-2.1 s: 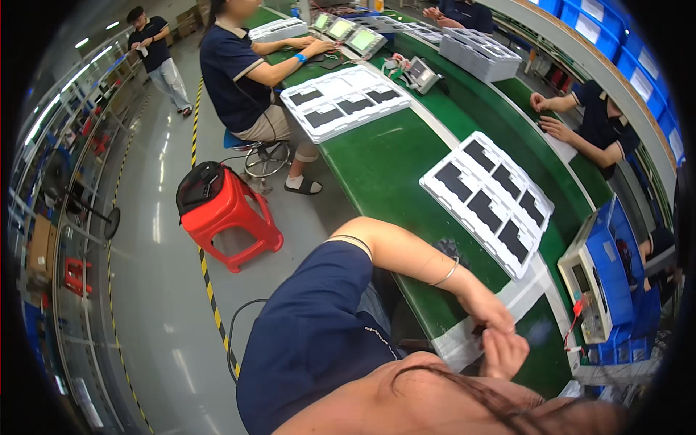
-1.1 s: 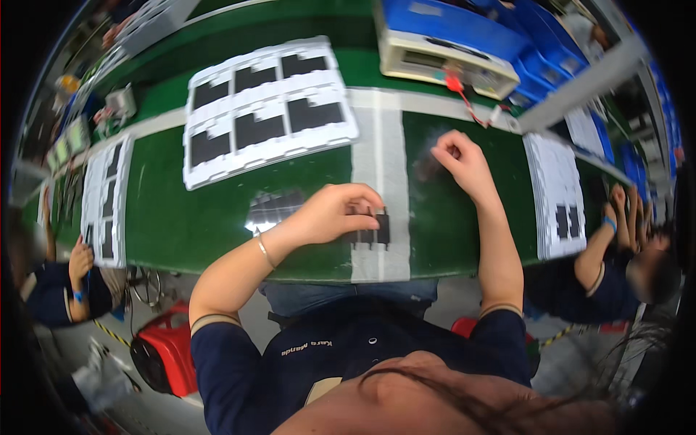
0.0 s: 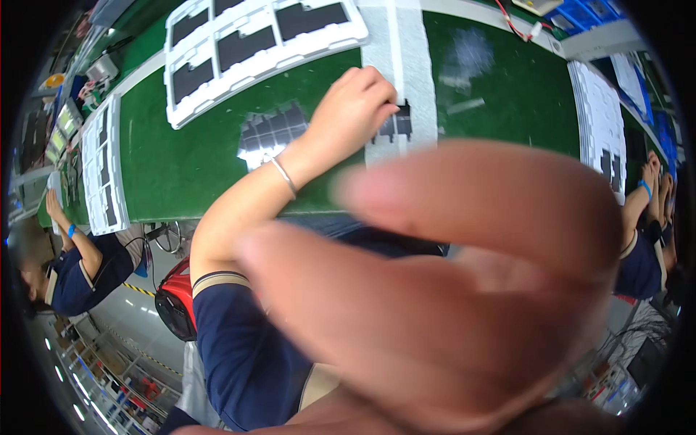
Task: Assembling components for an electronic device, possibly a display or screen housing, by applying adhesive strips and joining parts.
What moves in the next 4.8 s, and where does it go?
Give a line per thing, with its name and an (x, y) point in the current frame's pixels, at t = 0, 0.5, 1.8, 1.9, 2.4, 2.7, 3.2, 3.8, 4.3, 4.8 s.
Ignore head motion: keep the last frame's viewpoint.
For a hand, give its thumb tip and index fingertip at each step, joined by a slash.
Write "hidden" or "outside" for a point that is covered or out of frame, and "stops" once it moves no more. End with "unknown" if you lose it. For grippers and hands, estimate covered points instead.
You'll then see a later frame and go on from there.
black L-shaped battery: (310, 20) (310, 20) (366, 115) (369, 104) (388, 142) (396, 157) (399, 169) (393, 71) (397, 78) (399, 77)
clear sheet with black adhesive strips: (393, 124) (393, 124) hidden hidden (378, 112) stops
left hand: (393, 113)/(392, 102) (392, 117)/(395, 97) (351, 89)/(356, 79) (352, 86)/(361, 85) (378, 136)/(384, 139) (387, 153)/(378, 166) (388, 163)/(378, 173) (346, 150)/(262, 116) outside outside
right hand: (346, 361)/(431, 284) (478, 32)/outside (394, 115)/(395, 101) (395, 105)/(394, 103) (397, 124)/(398, 120) (387, 132)/(411, 136) (387, 137)/(406, 144) (417, 78)/(417, 81) (406, 83)/(406, 87) (415, 81)/(416, 84)

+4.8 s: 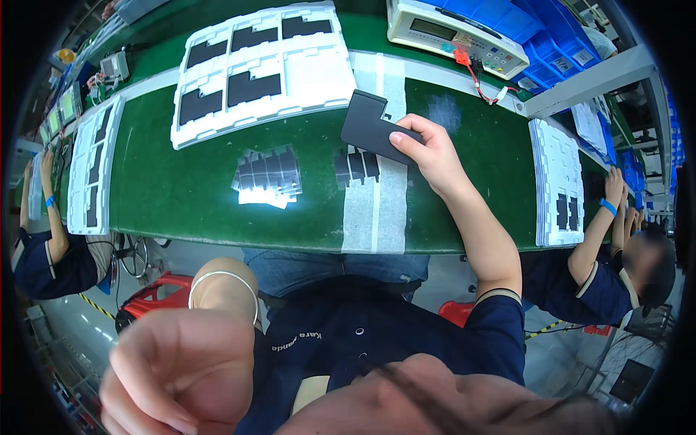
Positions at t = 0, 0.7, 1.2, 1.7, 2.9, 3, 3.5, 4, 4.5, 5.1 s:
black L-shaped battery: (375, 132) (367, 180) (372, 204) (375, 199) (364, 170) (361, 164) (403, 137) (408, 172) (408, 184) (404, 196)
left hand: outside (356, 169)/(354, 191) (367, 196)/(346, 216) (366, 191)/(354, 210) (352, 160)/(362, 179) (350, 160)/(358, 172) (352, 216)/(367, 180) (339, 229)/(359, 186) (339, 228)/(355, 191) (344, 223)/(358, 190)
right hand: (388, 136)/(389, 138) (384, 162)/(383, 163) (367, 171)/(379, 172) (370, 173)/(369, 164) (379, 167)/(372, 136) (386, 167)/(381, 140) (415, 165)/(420, 159) (417, 213)/(401, 150) (415, 223)/(396, 167) (409, 236)/(392, 182)

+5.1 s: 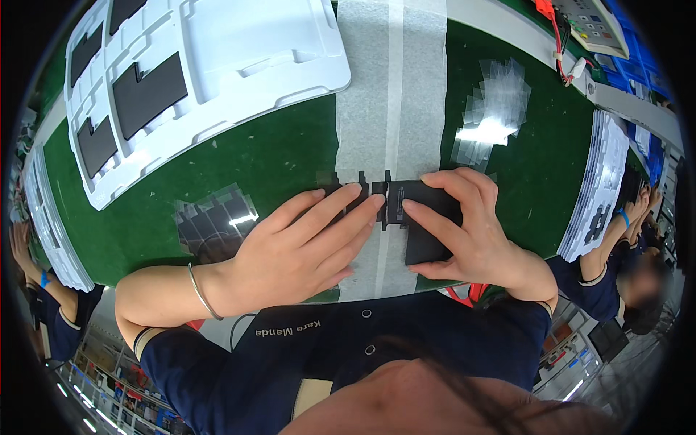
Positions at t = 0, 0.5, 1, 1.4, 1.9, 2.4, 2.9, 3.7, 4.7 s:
black L-shaped battery: (426, 219) (424, 221) (424, 221) (424, 220) (425, 219) (438, 255) (361, 320) (353, 319) (372, 312)
clear sheet with black adhesive strips: (359, 197) (359, 197) (358, 198) (359, 197) (359, 197) (391, 219) (368, 296) (403, 223) (403, 223)
left hand: (343, 269)/(360, 220) (342, 267)/(359, 224) (347, 267)/(362, 224) (345, 268)/(360, 222) (348, 267)/(360, 220) (352, 318)/(357, 317) (344, 309)/(296, 289) (350, 330)/(331, 310) (354, 315)/(360, 317)
right hand: (425, 265)/(413, 208) (424, 267)/(409, 211) (425, 267)/(409, 212) (423, 267)/(412, 210) (427, 268)/(410, 212) (434, 264)/(443, 241) (382, 321)/(399, 306) (378, 307)/(381, 298) (378, 310)/(381, 303)

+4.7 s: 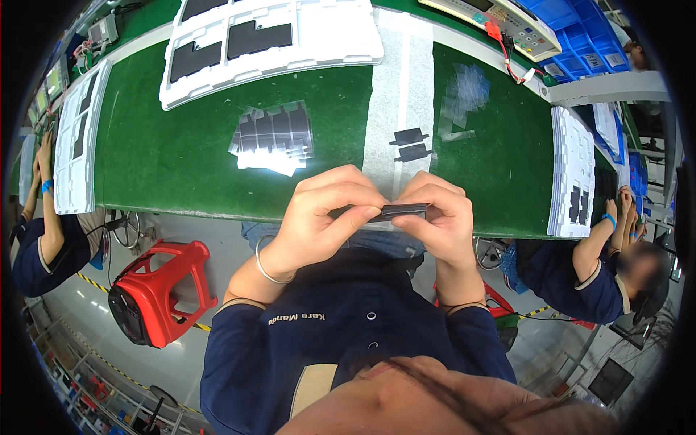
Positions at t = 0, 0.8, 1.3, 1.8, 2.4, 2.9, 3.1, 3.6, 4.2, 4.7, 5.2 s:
black L-shaped battery: (389, 212) (397, 192) (406, 160) (378, 200) (382, 195) (370, 160) (376, 186) (365, 180) (359, 187) (358, 180) (350, 177)
left hand: (375, 207)/(380, 206) (379, 190)/(380, 183) (415, 215)/(395, 146) (360, 204)/(354, 154) (370, 205)/(369, 174) (361, 176)/(358, 141) (356, 188)/(349, 139) (349, 185)/(356, 167) (348, 189)/(353, 173) (341, 180)/(353, 170) (340, 179)/(349, 168)
right hand: (393, 220)/(397, 208) (384, 195)/(398, 185) (400, 170)/(412, 163) (408, 190)/(418, 175) (411, 182)/(426, 177) (397, 165)/(406, 135) (406, 174)/(412, 163) (396, 177)/(403, 166) (388, 200)/(388, 163) (410, 182)/(421, 175) (404, 159)/(402, 167)

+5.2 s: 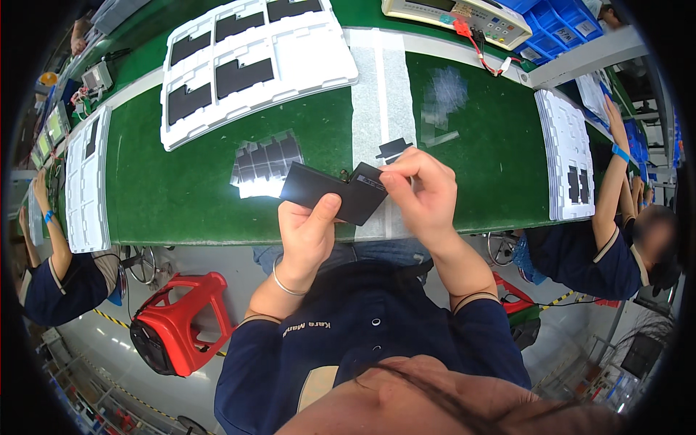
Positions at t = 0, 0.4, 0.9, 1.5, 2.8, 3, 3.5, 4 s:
black L-shaped battery: (337, 194) (339, 190) (354, 200) (330, 181) (309, 52) stops
clear sheet with black adhesive strips: (395, 150) (395, 150) (395, 150) (395, 150) (373, 134) (369, 127) (372, 162) (375, 159)
left hand: (330, 197)/(338, 186) (323, 191)/(340, 183) (349, 210)/(352, 190) (317, 189)/(330, 163) (360, 117)/(364, 106) (365, 124)/(369, 119) (381, 163)/(388, 154) (374, 156)/(382, 133)
right hand: (386, 170)/(386, 178) (391, 171)/(389, 175) (383, 175)/(391, 177) (400, 162)/(395, 139) (395, 132)/(377, 127) (392, 121)/(390, 108) (378, 165)/(393, 150) (446, 95)/(450, 89)

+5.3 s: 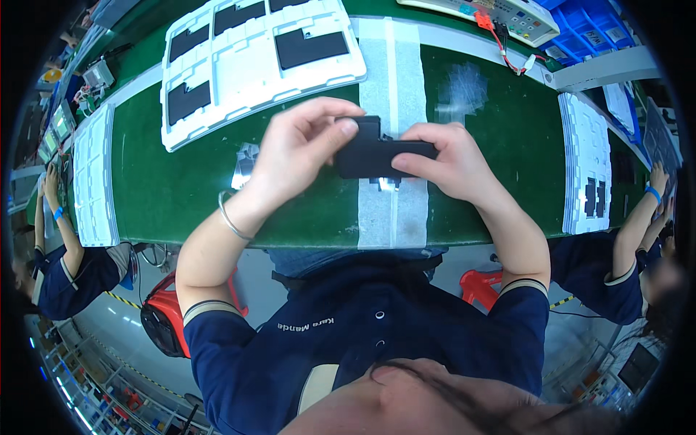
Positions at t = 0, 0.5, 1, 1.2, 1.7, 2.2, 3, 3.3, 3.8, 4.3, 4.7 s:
black L-shaped battery: (375, 154) (391, 196) (386, 207) (383, 201) (392, 210) (392, 187) (385, 163) (440, 128) (440, 154) (429, 184) (427, 187)
clear sheet with black adhesive strips: (385, 183) (385, 183) (385, 183) (385, 183) (385, 183) (385, 183) (385, 183) (386, 167) (382, 169) stops
left hand: (353, 125)/(361, 121) (386, 186)/(389, 202) (383, 185)/(380, 210) (382, 182)/(371, 203) (379, 179)/(382, 211) (377, 180)/(392, 197) (372, 165)/(387, 164) (361, 203)/(383, 174) (355, 215)/(375, 183) (360, 205)/(375, 187) (361, 200)/(376, 188)
right hand: (393, 166)/(395, 151) (415, 140)/(407, 161) (391, 165)/(404, 188) (390, 167)/(415, 175) (432, 186)/(360, 138) (469, 172)/(380, 92) (419, 176)/(407, 129) (457, 153)/(457, 140) (446, 204)/(432, 139) (437, 235)/(413, 174) (433, 237)/(411, 175)

